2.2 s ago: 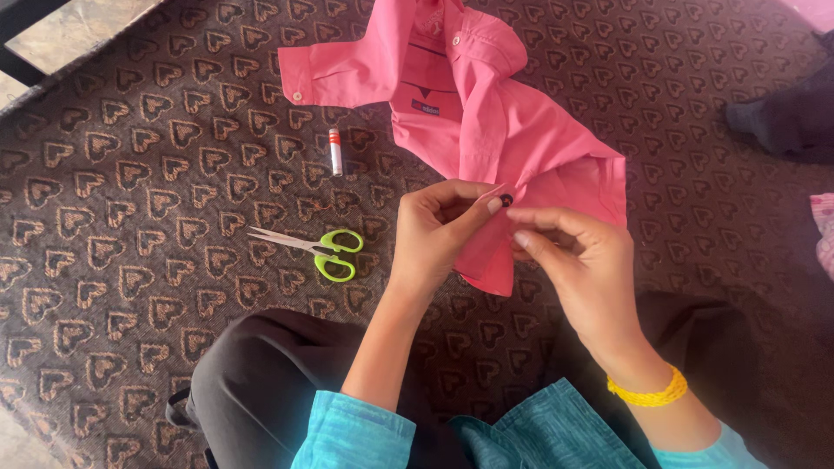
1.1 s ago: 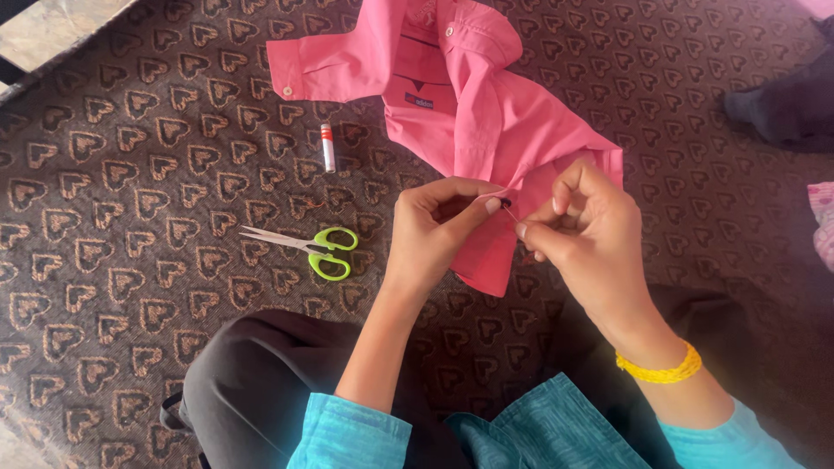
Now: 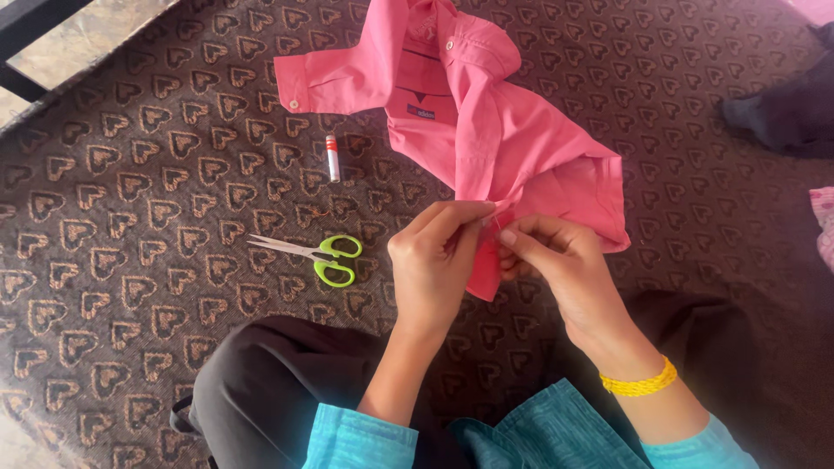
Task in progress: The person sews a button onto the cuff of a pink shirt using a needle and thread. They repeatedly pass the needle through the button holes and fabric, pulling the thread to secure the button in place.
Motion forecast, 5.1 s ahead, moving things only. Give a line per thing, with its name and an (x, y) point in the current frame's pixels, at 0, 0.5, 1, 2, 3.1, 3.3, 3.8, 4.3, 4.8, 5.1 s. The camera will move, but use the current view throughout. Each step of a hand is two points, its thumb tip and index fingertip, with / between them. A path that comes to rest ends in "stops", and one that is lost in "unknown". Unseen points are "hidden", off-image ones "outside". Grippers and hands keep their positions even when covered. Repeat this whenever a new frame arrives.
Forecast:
pink shirt: (491, 139) (491, 141) (498, 148) (501, 165) (504, 155) (493, 154) stops
sewing needle with pink thread: (498, 224) (497, 203) (532, 190) outside (544, 206) (523, 209) (526, 219) (524, 224) stops
left hand: (475, 218)/(484, 202) (490, 225)/(495, 212) (497, 245)/(508, 231) (459, 246)/(463, 233) (487, 234)/(490, 226) (494, 240)/(495, 226) (500, 240)/(507, 222) (496, 237)/(499, 223) (496, 240)/(501, 228) (494, 237)/(496, 229)
right hand: (514, 233)/(502, 240) (550, 199)/(540, 207) (564, 171)/(553, 181) outside (559, 205)/(547, 207) (544, 212)/(524, 210) (522, 223)/(509, 218) (528, 228)/(515, 221) (528, 231)/(514, 222) (536, 226)/(527, 220)

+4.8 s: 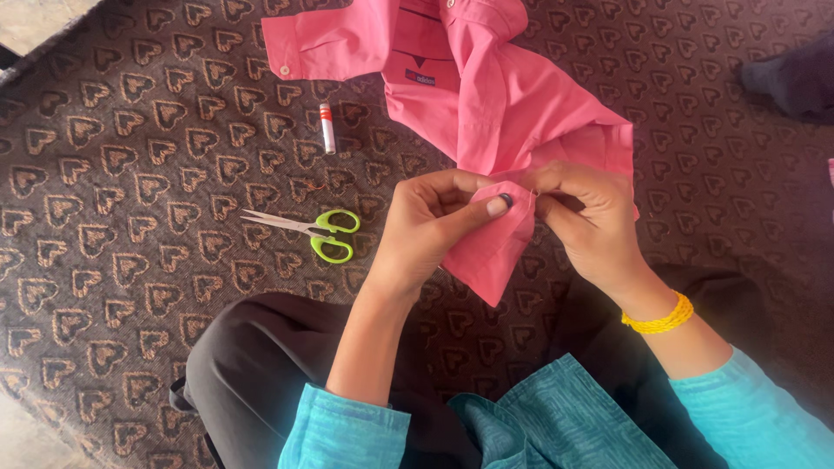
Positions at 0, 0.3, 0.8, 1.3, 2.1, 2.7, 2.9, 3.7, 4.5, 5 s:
pink shirt: (493, 112) (495, 111) (495, 111) (493, 108) (502, 96) (497, 96) stops
sewing needle with pink thread: (530, 193) (530, 195) (532, 191) (517, 198) (510, 186) (507, 188) (508, 188) stops
left hand: (497, 204)/(503, 193) (495, 201)/(497, 194) (491, 196)/(495, 192) (490, 218)/(496, 196) (481, 200)/(479, 198) (484, 202)/(484, 201) stops
right hand: (532, 197)/(518, 186) (541, 190)/(531, 184) (528, 197)/(520, 187) (535, 196)/(524, 190) (539, 182)/(527, 174) (538, 179)/(524, 177) (545, 183)/(524, 177) stops

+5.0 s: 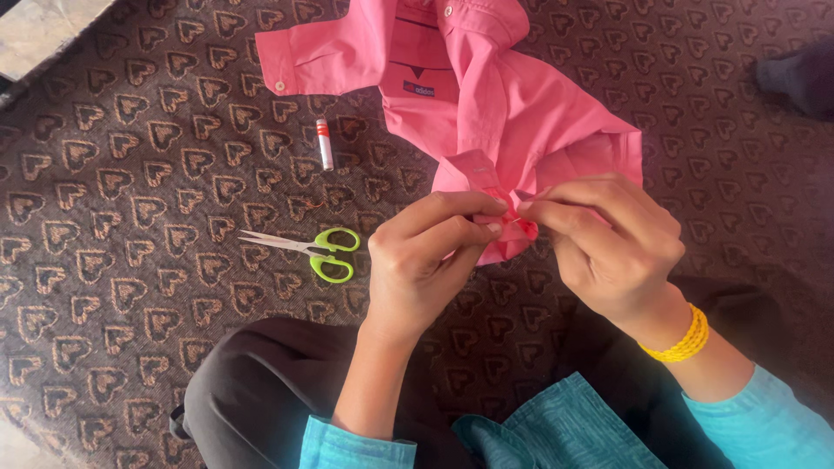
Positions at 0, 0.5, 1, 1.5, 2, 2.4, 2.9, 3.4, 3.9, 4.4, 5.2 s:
sewing needle with pink thread: (516, 212) (513, 213) (515, 213) (512, 213) (514, 212) (512, 213) (514, 213) (512, 212) (504, 217) (534, 228) (531, 224)
right hand: (554, 203)/(531, 202) (551, 205)/(530, 203) (551, 206)/(529, 204) (553, 207)/(530, 205) (549, 204)/(531, 204) (547, 204)/(530, 205) (549, 205)/(530, 204) (547, 205)/(525, 203) (539, 211)/(516, 205) (525, 232)/(510, 228) (520, 226)/(509, 221)

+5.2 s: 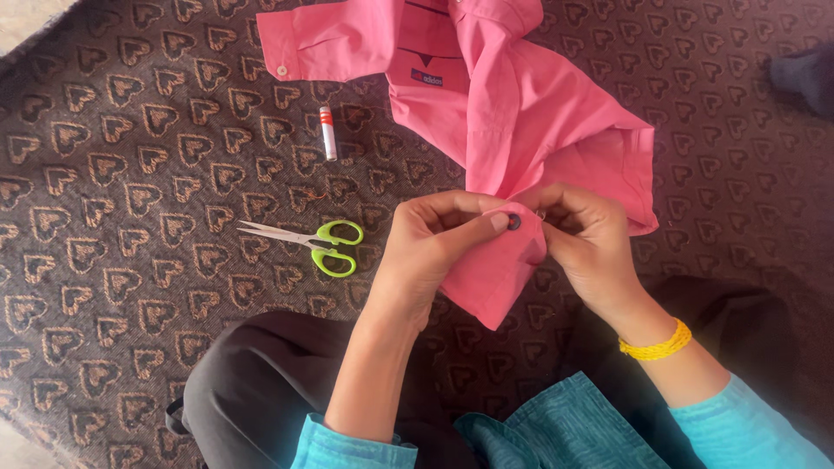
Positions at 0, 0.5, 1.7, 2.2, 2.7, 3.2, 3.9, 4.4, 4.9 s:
pink shirt: (503, 113) (502, 111) (500, 118) (498, 118) (502, 106) (515, 115) (511, 131) (525, 131) (522, 116)
small black button: (513, 221) (519, 222) (513, 223) (497, 215) (486, 196) (464, 200) (406, 199) (470, 193) (521, 204)
sewing needle with pink thread: (540, 218) (545, 216) (536, 215) (523, 206) (487, 197) (459, 210) (811, 194) outside (542, 217)
left hand: (501, 219)/(509, 212) (510, 223)/(509, 212) (501, 222)/(504, 207) (490, 214)/(491, 204) (476, 200)/(474, 190) (457, 202)/(454, 194) (402, 198)/(396, 193) (458, 197)/(449, 183) (508, 211)/(500, 189)
right hand: (528, 219)/(517, 214) (527, 215)/(521, 208) (524, 217)/(523, 206) (518, 210)/(513, 201) (510, 202)/(508, 184) (515, 237)/(513, 232) (818, 221)/(817, 206) outside (564, 224)/(550, 210)

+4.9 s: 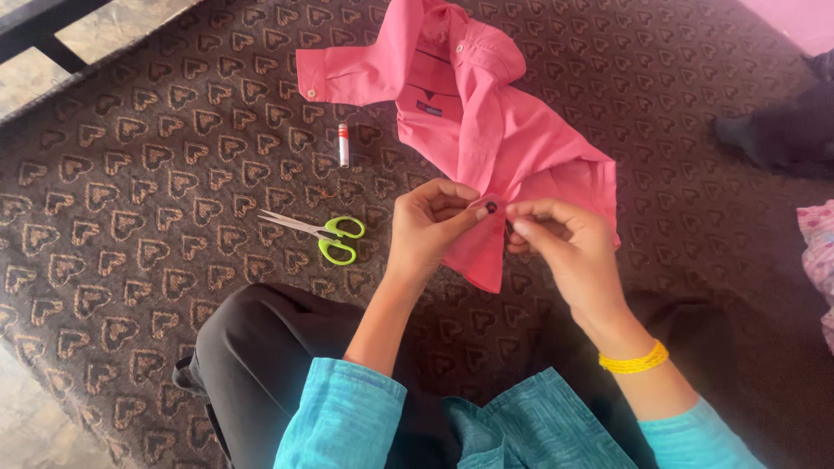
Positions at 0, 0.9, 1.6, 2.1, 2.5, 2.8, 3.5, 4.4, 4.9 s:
left hand: (481, 212)/(476, 196) (484, 208)/(480, 194) (488, 215)/(498, 210) (487, 208)/(487, 199) (495, 219)/(507, 207) (498, 240)/(515, 223) (490, 223)/(488, 208) (483, 243)/(480, 235) (516, 223)/(499, 192)
right hand: (523, 222)/(513, 212) (503, 225)/(498, 225) (512, 224)/(505, 228) (521, 221)/(504, 226) (519, 227)/(513, 231) (520, 232)/(513, 234) (497, 227)/(493, 219) (487, 244)/(487, 238) (516, 224)/(513, 217)

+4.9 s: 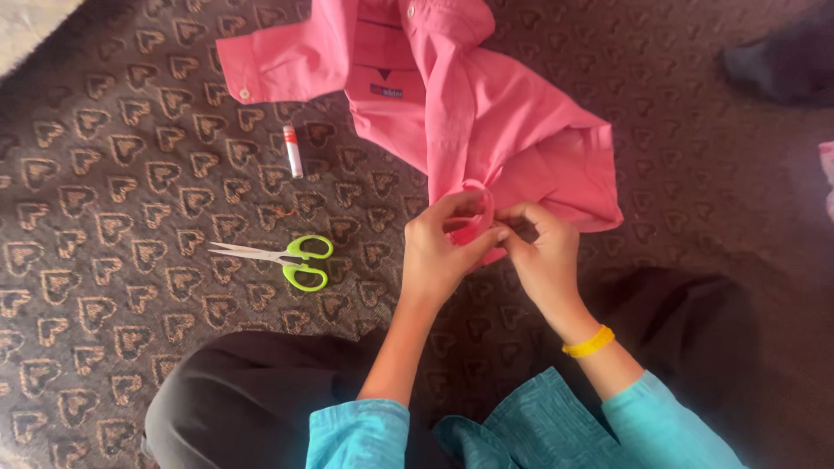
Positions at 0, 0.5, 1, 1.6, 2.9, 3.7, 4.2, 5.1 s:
pink shirt: (465, 122) (465, 128) (457, 125) (461, 129) (468, 142) (467, 137) (469, 130) (448, 126)
small black button: hidden (494, 202) (483, 204) (482, 222) (427, 211) (412, 207) (450, 209) hidden
sewing needle with pink thread: hidden (503, 211) (487, 217) (528, 164) (697, 154) (820, 177) (566, 177) hidden
left hand: (499, 230)/(476, 194) (478, 217)/(478, 197) (467, 216)/(475, 193) (465, 230)/(475, 214) (418, 216)/(423, 206) (403, 211)/(413, 203) (430, 208)/(450, 211) (439, 202)/(454, 221)
right hand: (501, 225)/(497, 217) (529, 218)/(526, 206) (509, 217)/(490, 224) (554, 160)/(528, 174) (727, 123)/(743, 147) (830, 151)/(832, 151) (585, 176)/(570, 170) (480, 243)/(472, 240)

